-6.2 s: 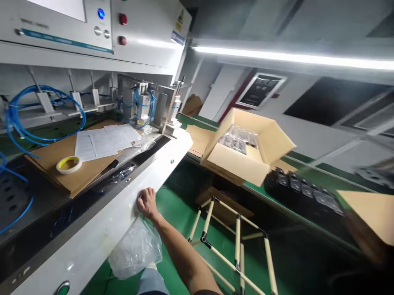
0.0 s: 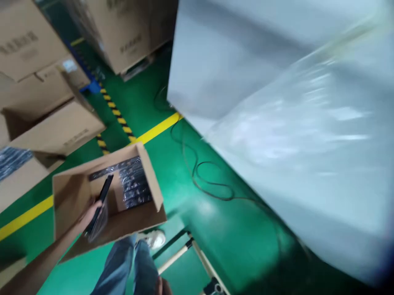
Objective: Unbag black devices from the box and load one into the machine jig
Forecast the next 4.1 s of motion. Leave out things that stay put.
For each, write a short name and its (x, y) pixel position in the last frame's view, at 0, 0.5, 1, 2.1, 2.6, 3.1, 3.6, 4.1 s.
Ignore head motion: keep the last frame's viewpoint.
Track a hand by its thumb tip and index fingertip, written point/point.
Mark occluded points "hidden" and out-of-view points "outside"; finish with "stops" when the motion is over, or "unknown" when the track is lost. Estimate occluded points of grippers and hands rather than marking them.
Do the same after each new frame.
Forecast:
black plastic device: hidden outside (299, 260) outside hidden outside outside outside

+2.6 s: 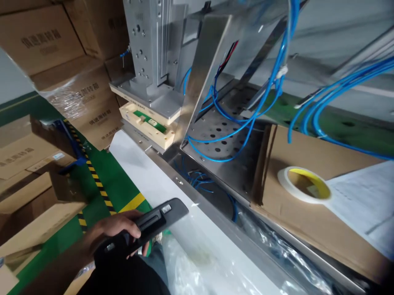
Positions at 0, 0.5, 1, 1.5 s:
black plastic device: (142, 229) (131, 141) (153, 118) (154, 118)
left hand: (138, 233)/(157, 231) (115, 121)/(126, 133) (135, 115)/(138, 105) (139, 117)/(141, 109)

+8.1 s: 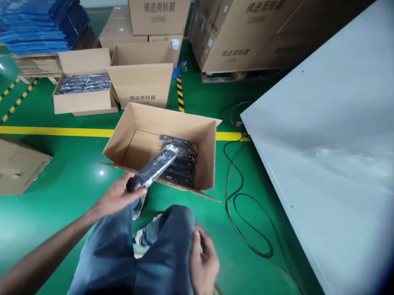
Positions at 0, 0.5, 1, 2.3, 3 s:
black plastic device: (151, 170) (133, 256) (135, 260) (123, 216) (111, 229)
clear plastic sleeve: (155, 167) (140, 245) (144, 251) (131, 222) (129, 236)
left hand: (142, 187)/(136, 181) (128, 264)/(139, 262) (121, 284)/(131, 257) (114, 246)/(124, 234) (104, 236)/(123, 223)
right hand: (192, 232)/(189, 225) (152, 235)/(144, 225) (169, 240)/(170, 240) (140, 246)/(142, 254) (151, 257)/(156, 263)

